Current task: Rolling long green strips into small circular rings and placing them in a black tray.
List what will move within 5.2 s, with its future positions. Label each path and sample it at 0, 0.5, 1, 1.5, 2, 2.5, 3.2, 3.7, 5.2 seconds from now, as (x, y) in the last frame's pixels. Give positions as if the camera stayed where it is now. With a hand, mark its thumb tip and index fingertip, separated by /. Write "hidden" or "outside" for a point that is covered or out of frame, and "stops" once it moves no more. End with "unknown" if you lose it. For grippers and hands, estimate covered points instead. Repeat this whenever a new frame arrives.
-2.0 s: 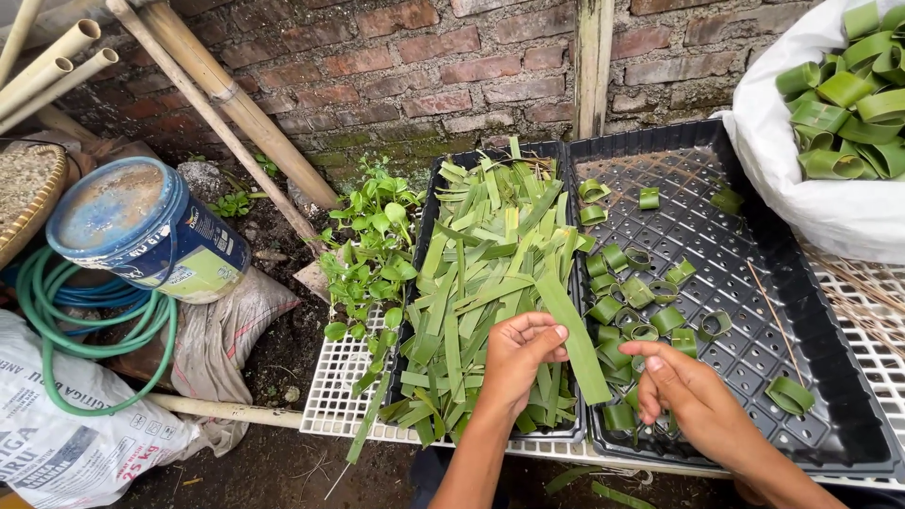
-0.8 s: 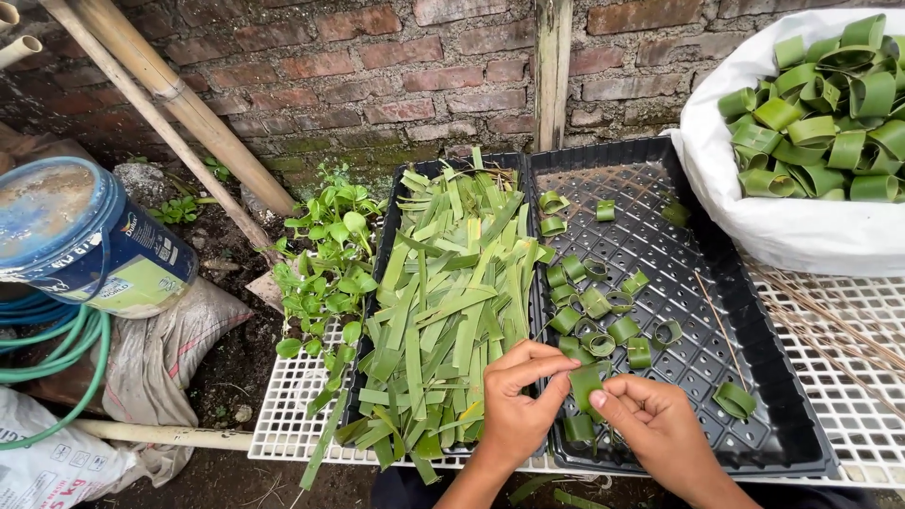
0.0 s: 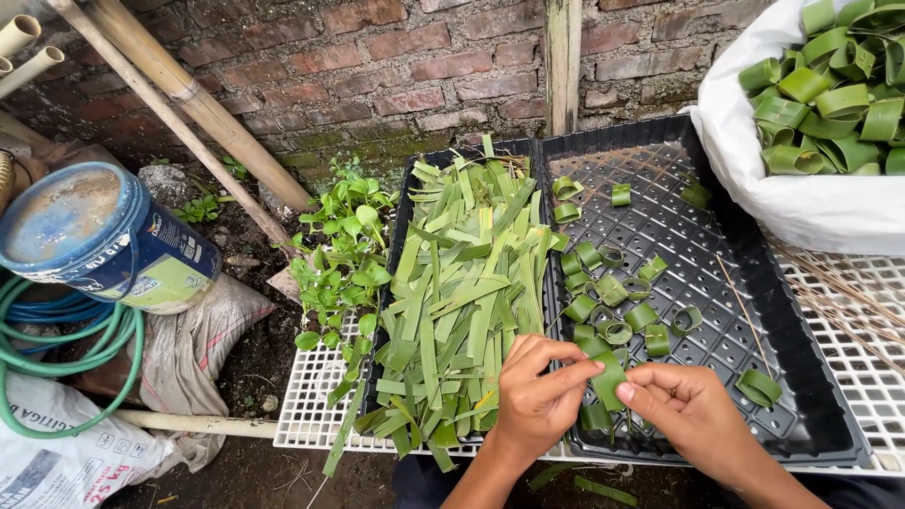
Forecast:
green leaf strip: (608, 382) (615, 362) (611, 360) (601, 353) (598, 350) (599, 349) (602, 351) (602, 356) (618, 357)
left hand: (585, 361)/(602, 364) (610, 373)/(609, 375) (628, 380)/(624, 356) (609, 362)/(610, 360) (607, 357)/(609, 350) (609, 359)/(612, 351) (612, 366)/(616, 386) (605, 368)/(615, 386) (615, 376)/(620, 359)
right hand: (618, 389)/(619, 411) (625, 374)/(618, 391) (628, 376)/(618, 383) (666, 350)/(638, 352) (660, 349)/(629, 334) (641, 368)/(630, 352) (625, 375)/(634, 376) (619, 381)/(621, 375) (632, 374)/(622, 369)

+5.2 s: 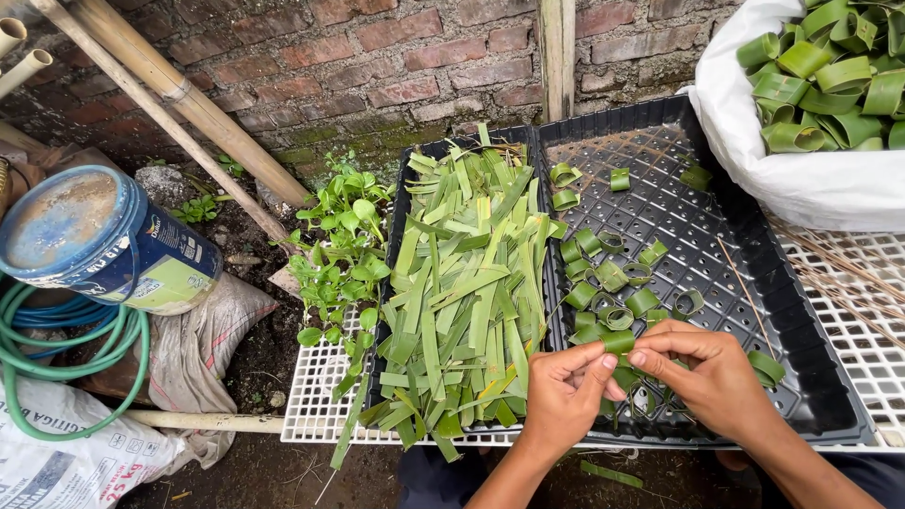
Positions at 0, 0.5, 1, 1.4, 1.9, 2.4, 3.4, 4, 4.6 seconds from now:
left hand: (616, 361)/(620, 344) (618, 358)/(616, 347) (606, 360)/(612, 356) (608, 358)/(611, 352) (620, 362)/(620, 347) (613, 361)/(619, 352) (628, 364)/(630, 348) (628, 367)/(631, 355) (632, 373)/(635, 343)
right hand: (633, 359)/(623, 354) (631, 358)/(626, 359) (626, 361)/(620, 366) (629, 357)/(626, 359) (629, 356)/(626, 360) (634, 354)/(626, 360) (634, 357)/(628, 365) (640, 361)/(628, 375) (640, 356)/(629, 357)

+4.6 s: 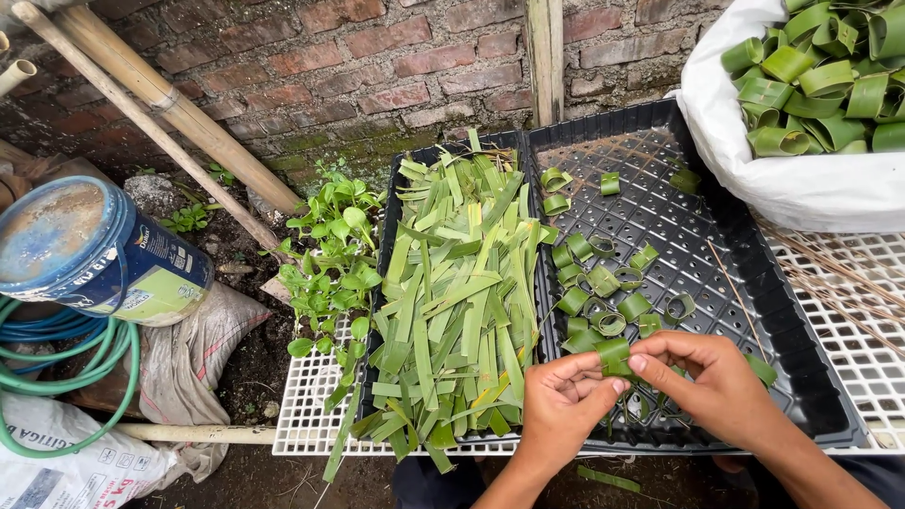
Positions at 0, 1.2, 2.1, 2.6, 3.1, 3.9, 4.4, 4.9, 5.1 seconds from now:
green leaf strip: (614, 356) (595, 231) hidden hidden hidden hidden hidden hidden hidden
loosely rolled leaf ring: (761, 369) (761, 369) (738, 320) (725, 266) stops
bunch of small leaf rings: (612, 303) (612, 303) (613, 290) (621, 275) stops
long thin brown stick: hidden hidden hidden hidden hidden (876, 286) (903, 288) stops
left hand: (625, 382)/(627, 351) (487, 318)/(499, 311) (640, 421)/(624, 389) (631, 412)/(628, 379) (632, 416)/(638, 384) (631, 402)/(632, 377) stops
right hand: (632, 364)/(621, 364) (694, 323)/(685, 319) (710, 381)/(715, 348) (746, 326)/(745, 301) (735, 306)/(724, 304) (895, 317)/(891, 310) outside outside outside

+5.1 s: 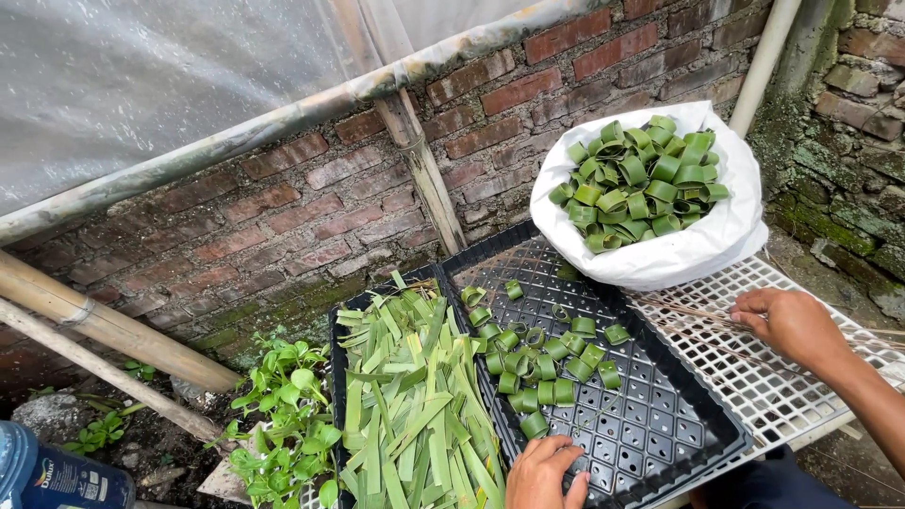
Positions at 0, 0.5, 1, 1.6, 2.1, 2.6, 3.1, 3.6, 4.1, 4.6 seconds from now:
long thin brown stick: (727, 320) (644, 413) (645, 441) (648, 419) (652, 412) hidden hidden hidden (692, 416) (690, 417)
wide green leaf strip: hidden hidden hidden hidden (419, 424) (424, 431) (509, 430) (429, 415) hidden hidden
left hand: (586, 477)/(582, 449) (561, 444)/(550, 410) (546, 452)/(556, 455) (509, 419)/(519, 432) (379, 446)/(372, 445) (430, 437)/(427, 452) (516, 438)/(512, 444) (432, 447)/(423, 441) (384, 448)/(386, 444) (399, 442)/(398, 436)
right hand: (729, 320)/(732, 313) (665, 415)/(674, 430) (619, 450)/(609, 440) (548, 431)/(548, 433) (554, 419)/(555, 424) (566, 445)/(561, 437) (551, 465)/(532, 460) (565, 425)/(536, 400) (578, 415)/(550, 396) (575, 420)/(547, 405)

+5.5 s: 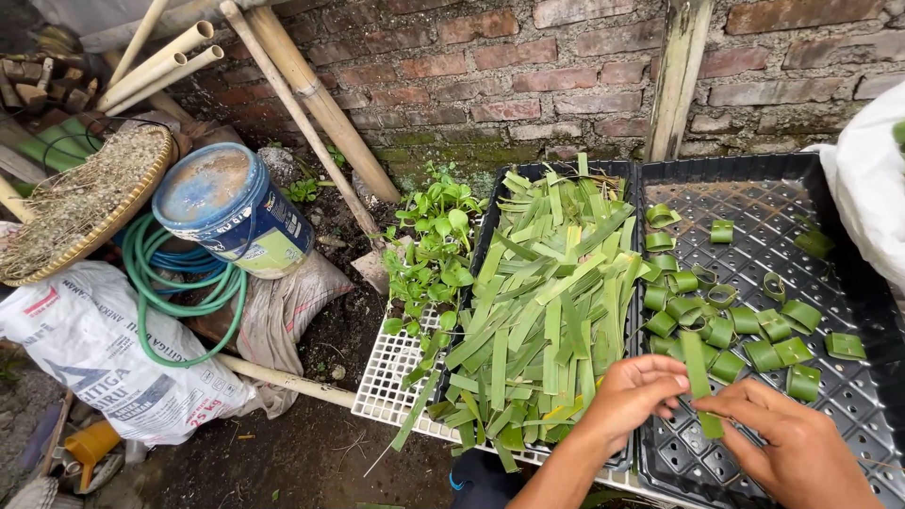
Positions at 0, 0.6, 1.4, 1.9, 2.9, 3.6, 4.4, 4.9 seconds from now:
narrow green leaf strip: (700, 383) (603, 413) (603, 413) (603, 413) (603, 413) hidden hidden hidden
green leaf strip: hidden hidden hidden hidden (558, 283) (685, 396) (675, 397) (671, 367)
left hand: (685, 388)/(691, 377) (502, 354)/(497, 350) (517, 320)/(510, 304) (555, 332)/(545, 316) (559, 300)/(552, 289) (664, 362)/(663, 345) (653, 382)/(676, 377) (674, 382)/(667, 356)
right hand: (727, 426)/(696, 405) (647, 461)/(612, 405) (652, 455)/(633, 431) (656, 460)/(640, 436) (677, 461)/(663, 440) (688, 442)/(677, 438) (682, 415)/(673, 429) (673, 425)/(669, 417)

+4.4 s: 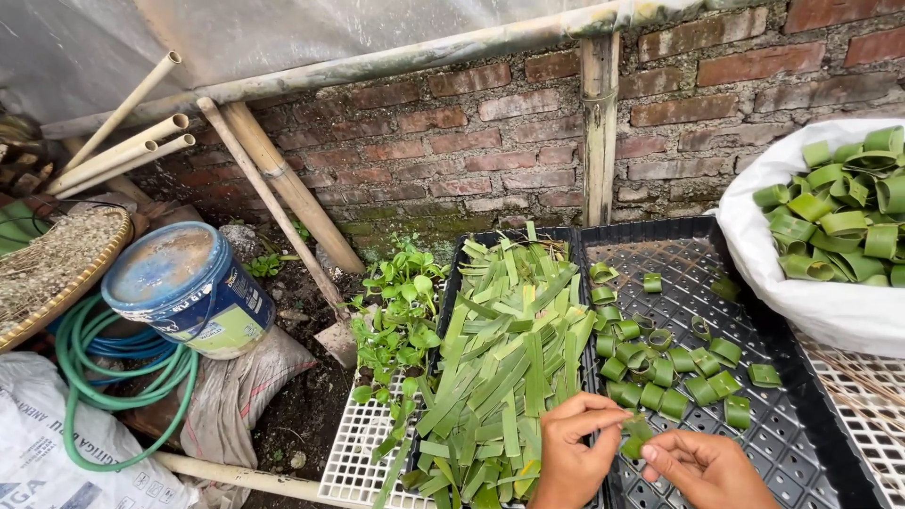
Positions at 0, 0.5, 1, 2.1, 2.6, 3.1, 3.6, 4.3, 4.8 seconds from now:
green leaf strip: (636, 434) (630, 408) (640, 423) (655, 419) (648, 422) (647, 423) (647, 423) stops
left hand: (615, 420)/(633, 412) (634, 421)/(625, 398) (633, 415)/(638, 398) (650, 423)/(650, 426) (641, 425)/(644, 430) (640, 426)/(644, 429) (649, 430)/(647, 434) (662, 440)/(659, 433) (659, 437)/(661, 429)
right hand: (646, 454)/(641, 469) (641, 467)/(636, 459) (644, 438)/(649, 454) (666, 442)/(662, 436) (661, 448)/(655, 421) (657, 451)/(654, 431) (659, 453)/(654, 437) (658, 458)/(657, 464) (659, 451)/(662, 447)

